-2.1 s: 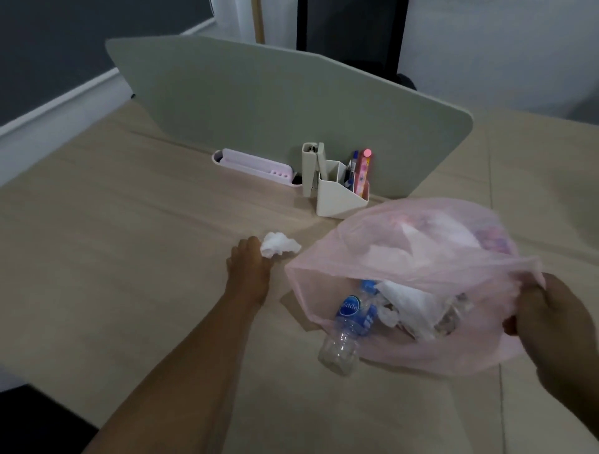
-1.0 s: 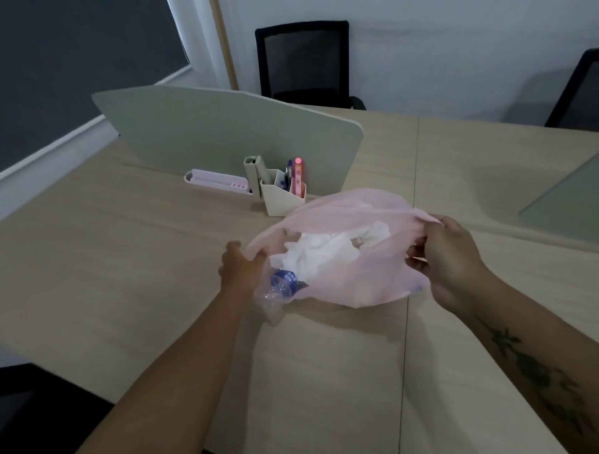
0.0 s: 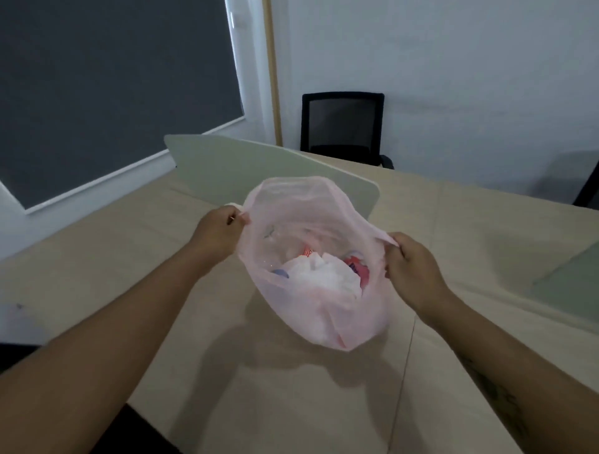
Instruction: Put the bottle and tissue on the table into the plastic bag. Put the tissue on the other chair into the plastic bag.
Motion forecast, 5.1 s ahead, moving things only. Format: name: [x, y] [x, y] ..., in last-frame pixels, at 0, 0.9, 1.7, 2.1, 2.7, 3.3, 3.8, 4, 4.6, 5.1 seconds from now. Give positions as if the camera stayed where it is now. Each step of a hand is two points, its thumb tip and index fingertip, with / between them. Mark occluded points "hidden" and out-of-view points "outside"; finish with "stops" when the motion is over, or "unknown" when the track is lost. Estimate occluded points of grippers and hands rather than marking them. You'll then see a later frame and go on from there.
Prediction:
pink plastic bag: [316, 264] [250, 297] [250, 297] [250, 297] [250, 297] [250, 297] [250, 297] [272, 296] [264, 303] [268, 307]
black mesh office chair: [122, 431] outside outside outside stops
bunch of crumpled white tissues: hidden outside outside outside outside [151, 440] [128, 448] [99, 442] [194, 316] [209, 312]
left hand: [245, 212]/[243, 227] outside outside outside/[104, 434] [124, 444]/[128, 438] [172, 441]/[145, 421] [116, 448]/[112, 443] [82, 447]/[88, 435] [171, 322]/[170, 318] [190, 302]/[192, 308]
right hand: [392, 242]/[376, 248] [230, 401]/[223, 379] [168, 384]/[165, 361] [162, 367]/[158, 345] [159, 364]/[156, 344] [160, 363]/[156, 343] [163, 361]/[162, 343] [166, 342]/[164, 337] [236, 290]/[234, 303] [241, 291]/[228, 292]

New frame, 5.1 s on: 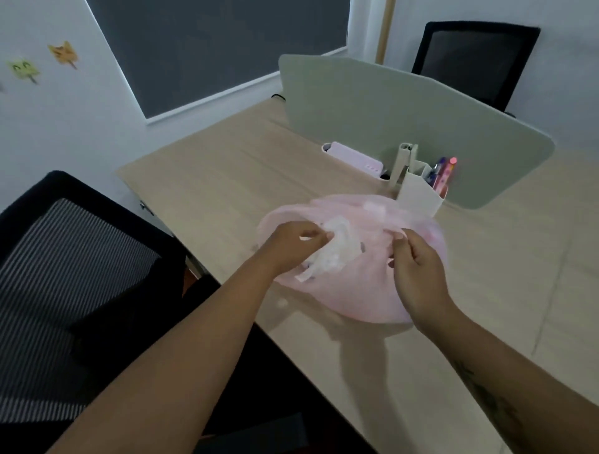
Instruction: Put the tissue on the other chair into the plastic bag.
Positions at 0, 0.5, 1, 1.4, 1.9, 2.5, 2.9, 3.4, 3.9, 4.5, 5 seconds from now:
pink plastic bag: [360, 257] [376, 262] [376, 262] [376, 262] [362, 259] [345, 245] [362, 248] [357, 246] [360, 256] [367, 275] [429, 176]
black mesh office chair: [84, 314] [84, 314] [84, 314] [84, 314] [84, 314] [89, 316] [104, 314] [158, 301] [183, 295] stops
bunch of crumpled white tissues: [328, 248] [280, 245] [280, 245] [280, 245] [309, 240] [299, 258] [299, 257] [308, 246] [311, 239] [308, 267] [347, 112]
small white tissue piece: [226, 317] [226, 317] [231, 326] [197, 292] [272, 244] hidden hidden hidden hidden hidden hidden
left hand: [331, 234]/[327, 241] [213, 320]/[214, 322] [224, 331]/[230, 337] [200, 291]/[200, 305] [330, 265]/[322, 258] outside [21, 358]/outside [149, 338]/[96, 338] [268, 210]/[230, 163] [269, 210]/[272, 216] [299, 71]/[297, 92]
right hand: [400, 234]/[379, 232] [283, 288]/[281, 275] [285, 289]/[283, 273] [295, 277]/[291, 269] [407, 237]/[392, 229] [348, 235]/[339, 236] [394, 240]/[382, 242] [417, 235]/[404, 235] [426, 232]/[414, 243] [407, 289]/[399, 292] [545, 93]/[521, 125]

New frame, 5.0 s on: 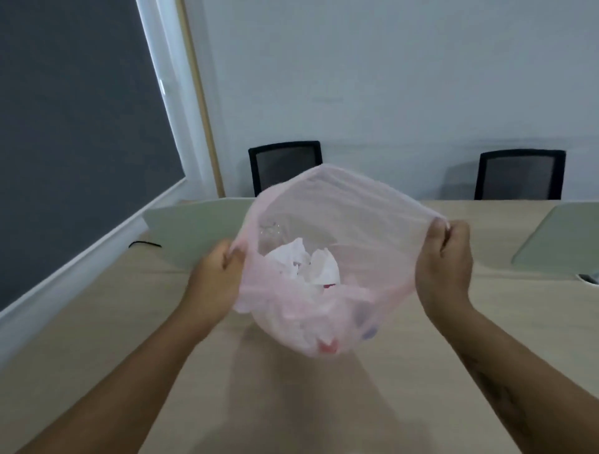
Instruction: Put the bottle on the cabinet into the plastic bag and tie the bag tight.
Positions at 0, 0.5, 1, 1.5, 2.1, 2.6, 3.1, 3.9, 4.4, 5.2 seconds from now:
pink plastic bag: [332, 262] [290, 315] outside hidden hidden hidden hidden hidden hidden hidden
left hand: [240, 247]/[244, 265] [167, 243]/[171, 266] unknown
right hand: [444, 221]/[435, 238] [371, 203]/[365, 218] outside unknown

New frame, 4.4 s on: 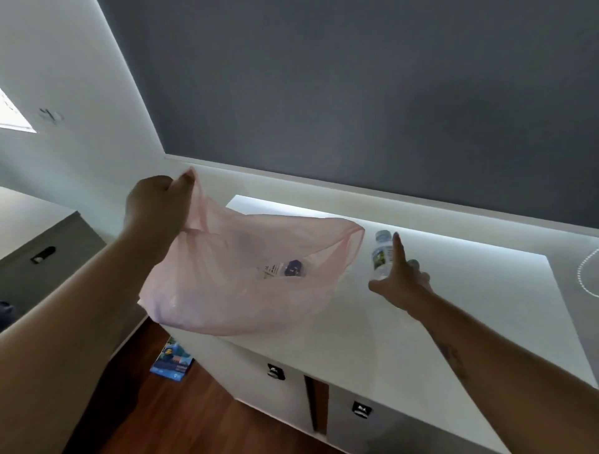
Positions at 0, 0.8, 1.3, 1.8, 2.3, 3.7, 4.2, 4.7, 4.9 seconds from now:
pink plastic bag: [248, 270] [205, 264] [231, 260] [227, 261] [224, 262] [346, 175] [456, 235] [404, 219] [384, 223]
clear bottle with blue cap: [283, 270] hidden hidden hidden [292, 280] hidden hidden hidden hidden
clear bottle with green label: [382, 256] [194, 251] [206, 260] [216, 268] [226, 275] hidden hidden hidden hidden
left hand: [187, 165]/[178, 207] [80, 159]/[103, 194] [86, 155]/[108, 189] unknown
right hand: [368, 282]/[400, 233] [222, 276]/[174, 224] [307, 196]/[307, 183] [303, 296]/[306, 259] [363, 223]/[361, 225] [533, 102]/[536, 114] outside/[589, 217] [579, 190]/[559, 193] [559, 152]/[520, 165]

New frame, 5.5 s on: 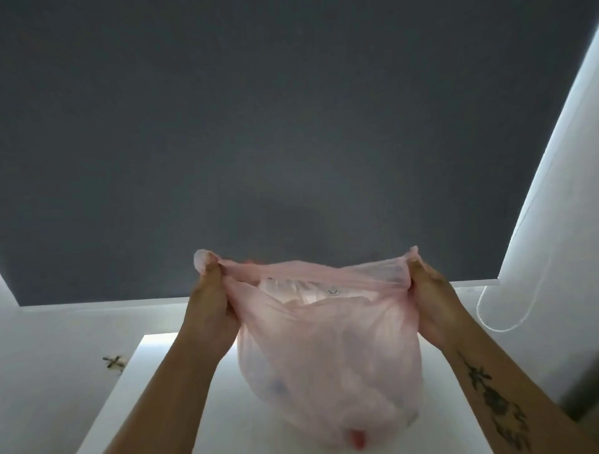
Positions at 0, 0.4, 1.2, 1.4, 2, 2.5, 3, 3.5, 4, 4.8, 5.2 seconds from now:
pink plastic bag: [326, 346] [343, 340] [343, 333] [347, 338] [347, 342] [351, 348] [350, 349] [354, 353] [352, 355] [349, 359] [346, 354]
clear bottle with green label: hidden [343, 315] [335, 303] hidden hidden hidden hidden hidden hidden hidden hidden
left hand: [215, 251]/[243, 261] [273, 271]/[288, 266] [289, 251]/[305, 262] [287, 247]/[301, 249] [294, 249]/[309, 261] [313, 262]/[319, 281] [338, 260]/[339, 267] [316, 252]/[323, 267] [319, 249]/[312, 267] [333, 261]/[334, 275] [326, 269]/[334, 276]
right hand: [410, 246]/[386, 262] [382, 256]/[368, 256] [379, 245]/[367, 248] [377, 239]/[373, 252] [377, 254]/[372, 265] [354, 259]/[347, 258] [344, 268]/[334, 270] [363, 249]/[354, 260] [330, 288]/[329, 299] [337, 298]/[339, 278] [353, 274]/[350, 271]

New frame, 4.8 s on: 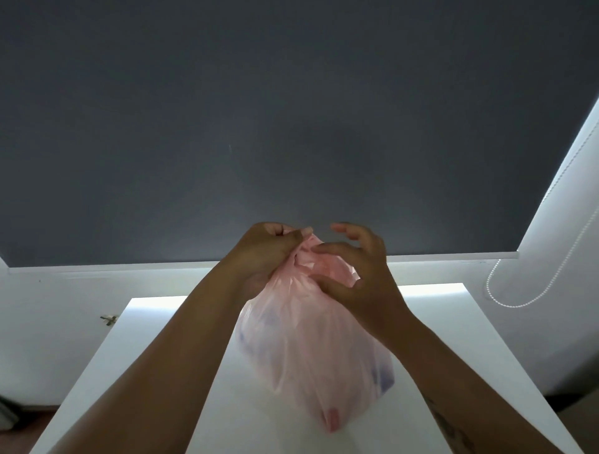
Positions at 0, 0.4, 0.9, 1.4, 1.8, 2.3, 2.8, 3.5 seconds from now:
pink plastic bag: [316, 342] [312, 336] [307, 304] [291, 332] [276, 335] [419, 357] outside outside
left hand: [310, 229]/[312, 245] [299, 239]/[309, 246] [241, 238]/[246, 245] [213, 237]/[194, 223] [250, 287]/[257, 280] [390, 302]/[371, 287] outside [555, 429]/[553, 437]
right hand: [308, 273]/[311, 250] [330, 245]/[328, 241] [378, 237]/[378, 234] [352, 225]/[367, 210] [261, 287]/[289, 254] [421, 305]/[430, 308] outside outside

